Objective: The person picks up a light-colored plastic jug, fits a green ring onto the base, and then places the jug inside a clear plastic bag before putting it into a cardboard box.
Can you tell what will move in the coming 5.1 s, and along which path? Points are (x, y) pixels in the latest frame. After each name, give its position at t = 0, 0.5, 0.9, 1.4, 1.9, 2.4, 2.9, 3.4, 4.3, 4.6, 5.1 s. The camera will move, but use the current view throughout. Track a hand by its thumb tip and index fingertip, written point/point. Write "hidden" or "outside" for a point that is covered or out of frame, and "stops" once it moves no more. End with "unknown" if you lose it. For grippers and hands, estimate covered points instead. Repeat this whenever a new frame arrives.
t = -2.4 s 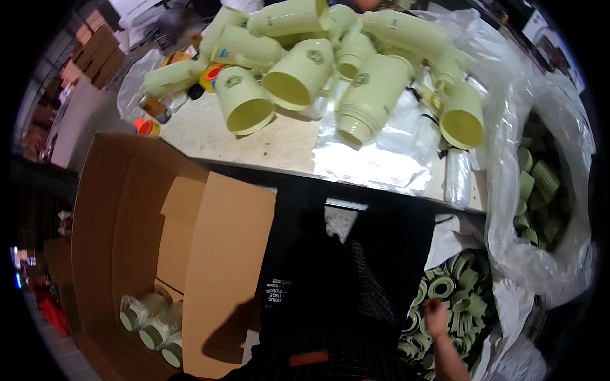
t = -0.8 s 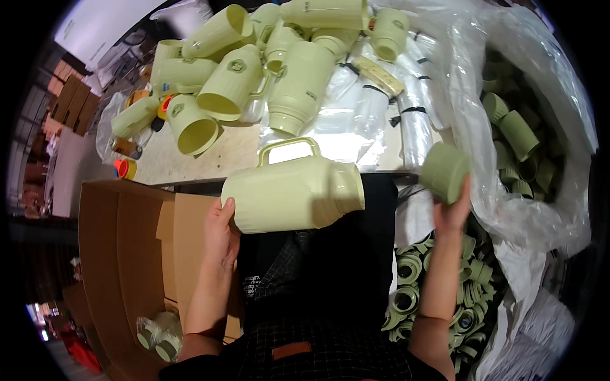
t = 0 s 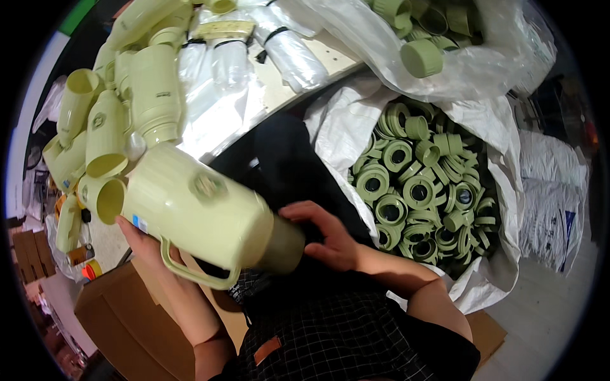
pale green plastic jug: (197, 211) (250, 204) (243, 212) (281, 220) (279, 226) (278, 223) (291, 226) (282, 223) (273, 224) (270, 219) (270, 219)
green cup-shaped cap: (281, 245) hidden hidden hidden hidden hidden hidden hidden (235, 256) (236, 259) (237, 265)
green cup-shaped cap: (421, 58) (421, 58) (421, 58) (421, 58) (421, 58) (421, 58) (421, 58) (363, 32) hidden hidden hidden
green base ring: hidden hidden (367, 174) (317, 149) (269, 196) (258, 212) (309, 204) (298, 197) (290, 189) (286, 182) (286, 182)
clear plastic bag: hidden hidden hidden hidden hidden hidden hidden hidden (220, 119) (214, 136) (191, 118)
left hand: (124, 217)/(140, 191) (240, 241)/(211, 208) (217, 243)/(209, 224) (246, 246)/(237, 219) (260, 251)/(243, 222) (266, 250)/(244, 223) (271, 264)/(252, 233) (259, 255)/(244, 227) (216, 122)/(215, 126) (218, 117)/(233, 126) (224, 151)/(227, 159)
right hand: (305, 232)/(298, 204) (366, 191)/(376, 177) (368, 160)/(363, 154) (329, 176)/(320, 154) (289, 225)/(276, 190) (267, 220)/(234, 170) (310, 190)/(299, 140) (380, 60)/(391, 57) (262, 167)/(256, 168) (258, 137)/(260, 130) (349, 101)/(349, 104)

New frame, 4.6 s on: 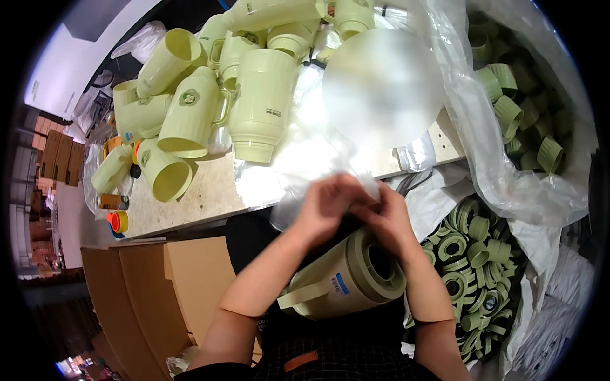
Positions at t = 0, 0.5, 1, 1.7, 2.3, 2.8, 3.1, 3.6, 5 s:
pale green plastic jug: (338, 278) (338, 278) (338, 278) (338, 278) (208, 257) (227, 358) (238, 348) hidden (208, 379)
pale green plastic jug: (262, 103) (262, 103) (262, 103) (262, 103) (262, 103) (262, 103) (262, 103) (278, 83) (317, 317)
green cup-shaped cap: (289, 300) (288, 306) (288, 306) (288, 306) (220, 330) (218, 375) (233, 369) hidden outside
green base ring: (377, 264) (377, 264) (377, 264) (377, 264) (160, 245) hidden hidden hidden hidden
clear plastic bag: (319, 181) (315, 156) (305, 168) (364, 161) (202, 237) (228, 354) (240, 344) hidden (207, 375)
left hand: (335, 168)/(344, 183) (333, 210)/(331, 217) (322, 254)/(338, 256) (337, 215)/(336, 197) (212, 322)/(191, 312) (204, 356)/(205, 354) (228, 357)/(226, 354) (175, 313)/(164, 305) (275, 284)/(286, 281)
right hand: (360, 200)/(363, 193) (443, 193)/(442, 196) (413, 181)/(431, 186) (427, 224)/(426, 224) (282, 327)/(260, 297) (299, 316)/(284, 296) (282, 248)/(273, 228) (282, 101)/(315, 70) (402, 308)/(395, 256)

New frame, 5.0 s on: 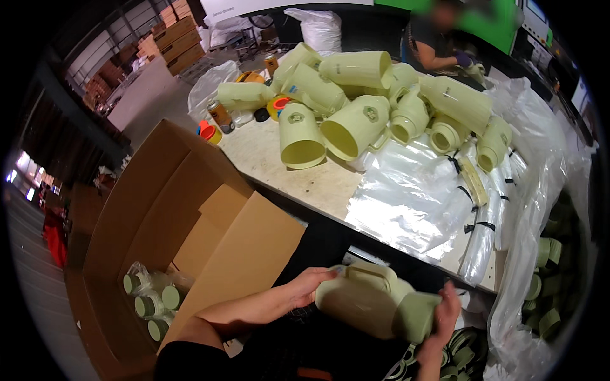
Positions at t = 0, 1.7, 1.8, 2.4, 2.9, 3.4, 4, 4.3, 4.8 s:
pale green plastic jug: (364, 303) (370, 310) (372, 311) (370, 310) (369, 315) (372, 326) (383, 314) stops
green cup-shaped cap: (417, 316) hidden hidden hidden hidden (327, 305) (330, 301) (327, 304) (326, 307)
green base ring: hidden hidden hidden (410, 309) (407, 315) (417, 340) (438, 314) (435, 312) (432, 311)
clear plastic bag: hidden hidden hidden hidden hidden hidden (408, 204) (412, 200) (425, 221)
left hand: (339, 265)/(345, 270) (361, 293)/(369, 281) (360, 297)/(368, 285) (353, 293)/(364, 288) (345, 319)/(359, 289) (414, 247)/(412, 242) (414, 222)/(411, 220) (416, 204)/(412, 209) (423, 262)/(423, 270)
right hand: (435, 324)/(449, 290) (450, 334)/(450, 334) (448, 338)/(447, 338) (387, 346)/(407, 316) (385, 339)/(405, 312) (420, 305)/(408, 294) (416, 284)/(407, 277) (415, 271)/(411, 268) (423, 274)/(424, 272)

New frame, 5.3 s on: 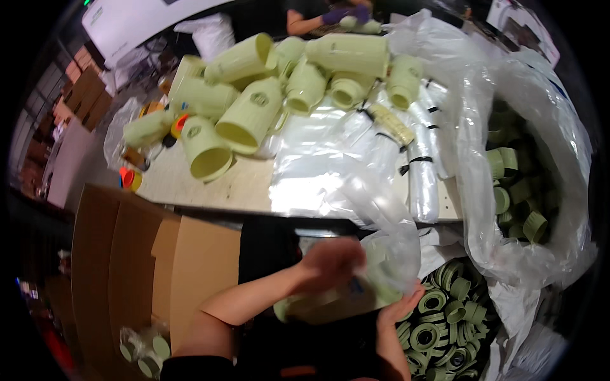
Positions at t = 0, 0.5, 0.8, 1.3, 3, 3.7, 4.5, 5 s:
pale green plastic jug: (341, 295) (187, 241) (165, 282) (167, 317) (167, 317) hidden hidden hidden
pale green plastic jug: (251, 115) (251, 115) (251, 115) (247, 117) (294, 302) (338, 294) (353, 297) (335, 311)
green cup-shaped cap: (284, 310) (198, 318) (147, 315) (164, 340) stops
green cup-shaped cap: hidden hidden hidden hidden (349, 329) (305, 342) (305, 334) (295, 335)
green base ring: (383, 271) (143, 216) hidden hidden hidden hidden hidden hidden
green base ring: hidden hidden hidden hidden hidden hidden (401, 260) (373, 291)
clear plastic bag: (379, 238) (180, 229) (156, 281) (165, 314) (165, 314) hidden hidden hidden
left hand: (358, 269)/(356, 262) (189, 286)/(161, 268) (141, 298)/(150, 299) (158, 319)/(155, 320) (261, 277)/(271, 274) (331, 242)/(338, 243) (315, 303)/(323, 285) (321, 319)/(323, 301)
right hand: (410, 284)/(406, 285) (258, 329)/(248, 284) (241, 328)/(219, 297) (255, 141)/(258, 114) (380, 307)/(380, 258) (422, 298)/(427, 293) (401, 294)/(413, 262) (367, 317)/(372, 289)

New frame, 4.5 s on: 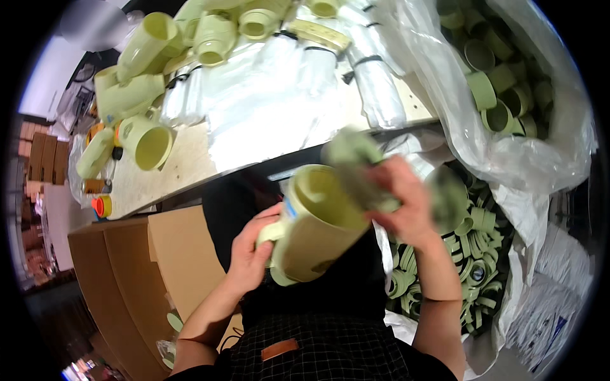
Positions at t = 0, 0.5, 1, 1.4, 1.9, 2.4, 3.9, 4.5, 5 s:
pale green plastic jug: (317, 224) (293, 247) (300, 256) (303, 243) (307, 239) (307, 239) (307, 239) hidden hidden
pale green plastic jug: (146, 142) (146, 142) (146, 142) (146, 142) (146, 142) (146, 142) (135, 141) (161, 200) (295, 174)
green cup-shaped cap: (282, 274) (285, 273) (288, 271) (282, 271) (240, 315) (199, 355) stops
green cup-shaped cap: hidden hidden hidden hidden hidden hidden hidden (479, 83) (450, 118)
green base ring: (360, 171) (332, 214) (361, 233) (351, 223) (351, 216) (351, 216) hidden hidden hidden
clear plastic bag: hidden hidden hidden (271, 112) (300, 95) (327, 115) (183, 278) hidden hidden
left hand: (272, 239)/(280, 218) (290, 255)/(287, 235) (282, 226)/(286, 227) (291, 128)/(287, 130) (325, 144)/(332, 150) (301, 167)/(296, 165) (153, 286)/(145, 286) (147, 237)/(142, 226) (238, 201)/(250, 189)
right hand: (372, 212)/(377, 172) (334, 246)/(332, 212) (349, 199)/(333, 178) (337, 198)/(329, 179) (333, 153)/(337, 152) (405, 150)/(404, 147) (158, 128)/(147, 116) (417, 90)/(440, 65) (453, 123)/(468, 105)

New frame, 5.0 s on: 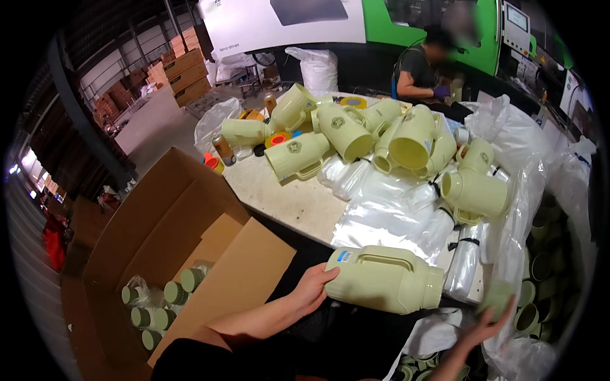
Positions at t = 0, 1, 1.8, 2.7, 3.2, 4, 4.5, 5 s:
pale green plastic jug: (383, 280) (364, 314) (372, 326) (355, 330) (354, 333) (350, 340) (359, 325) (359, 325)
green cup-shaped cap: (496, 299) (305, 335) (320, 334) hidden hidden (306, 322) (314, 322) (314, 322)
green base ring: hidden hidden hidden (395, 328) (393, 328) (394, 345) (397, 321) (397, 321)
clear plastic bag: hidden hidden hidden hidden hidden (388, 225) (414, 230) (429, 274)
left hand: (338, 267)/(348, 266) (381, 308)/(382, 282) (350, 319)/(361, 303) (337, 313)/(348, 306) (331, 321)/(344, 305) (396, 264)/(398, 259) (410, 255)/(410, 264) (392, 275)/(389, 271)
right hand: (495, 304)/(512, 297) (403, 352)/(421, 345) (397, 375)/(407, 376) (374, 354)/(391, 326) (377, 341)/(393, 317) (407, 299)/(391, 307) (409, 286)/(414, 285) (446, 306)/(445, 304)

